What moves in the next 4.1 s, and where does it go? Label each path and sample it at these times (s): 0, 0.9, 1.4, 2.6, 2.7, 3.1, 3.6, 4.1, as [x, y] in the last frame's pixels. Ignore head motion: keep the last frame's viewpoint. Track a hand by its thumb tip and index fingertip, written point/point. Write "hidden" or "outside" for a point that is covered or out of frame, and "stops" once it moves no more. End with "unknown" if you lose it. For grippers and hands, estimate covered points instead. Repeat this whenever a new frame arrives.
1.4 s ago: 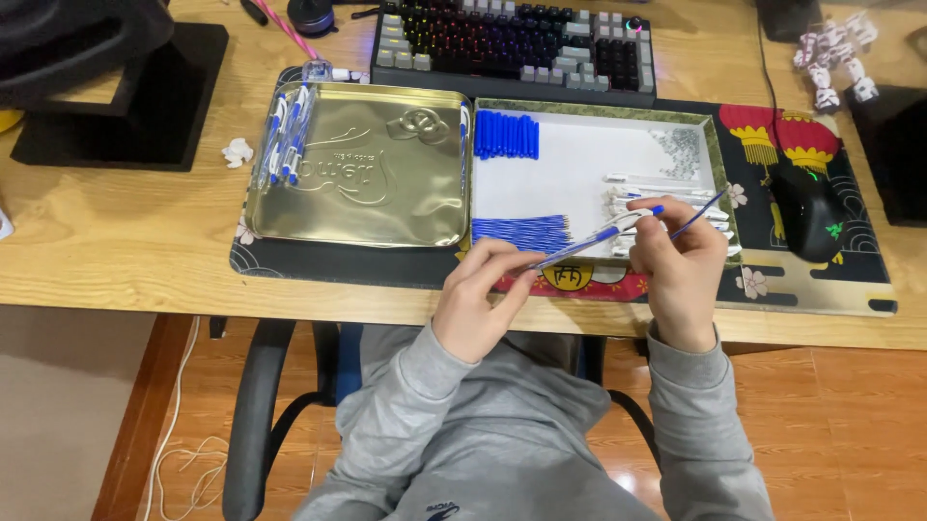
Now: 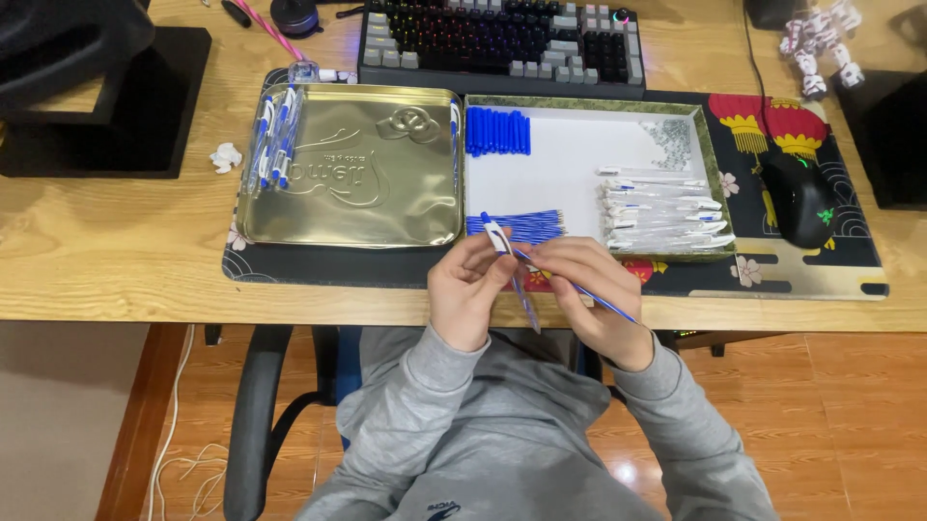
white and clear pen barrel: [513, 275] [520, 272] [545, 273] [558, 314] [558, 315] [562, 316] [562, 315] [514, 159]
thin blue ink refill: [579, 288] [595, 270] [643, 236] [519, 115] [511, 112] [494, 120] [506, 109] [551, 134]
blue pen push button: [485, 219] [514, 266] [552, 260] hidden hidden hidden hidden hidden
left hand: [511, 258]/[505, 229] [538, 279]/[520, 254] [560, 284]/[541, 259] [568, 304]/[573, 283] [569, 305]/[573, 286] [573, 309]/[579, 286] [568, 306]/[577, 281] [498, 142]/[485, 102]
right hand: [551, 274]/[534, 262] [565, 265]/[537, 272] [611, 233]/[570, 248] [508, 132]/[509, 133] [504, 130]/[506, 129] [498, 141]/[505, 139] [491, 129]/[502, 134] [541, 146]/[517, 153]

